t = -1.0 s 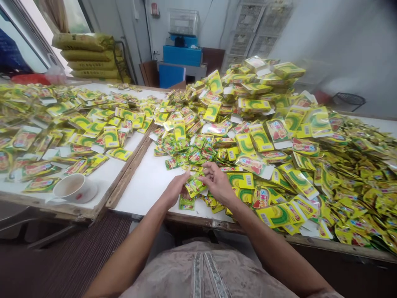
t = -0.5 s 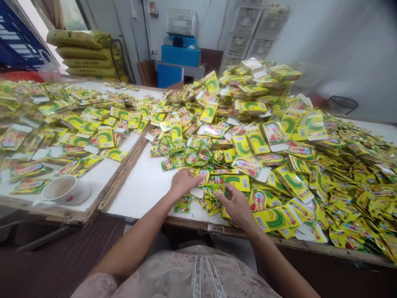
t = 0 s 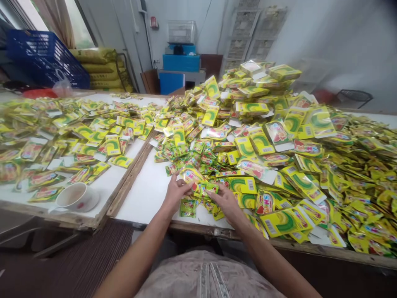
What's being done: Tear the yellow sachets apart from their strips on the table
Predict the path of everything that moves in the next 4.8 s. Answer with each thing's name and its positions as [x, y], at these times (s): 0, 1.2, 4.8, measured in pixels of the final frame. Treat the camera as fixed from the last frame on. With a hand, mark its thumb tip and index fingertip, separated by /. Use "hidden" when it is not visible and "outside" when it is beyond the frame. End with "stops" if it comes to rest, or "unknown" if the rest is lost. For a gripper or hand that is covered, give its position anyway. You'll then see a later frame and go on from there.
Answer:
yellow watermelon-print packet: [190, 178] [175, 198] hidden
left hand: [193, 182]/[182, 171] [179, 194]/[179, 191] unknown
right hand: [208, 190]/[207, 186] [185, 180]/[193, 178] unknown

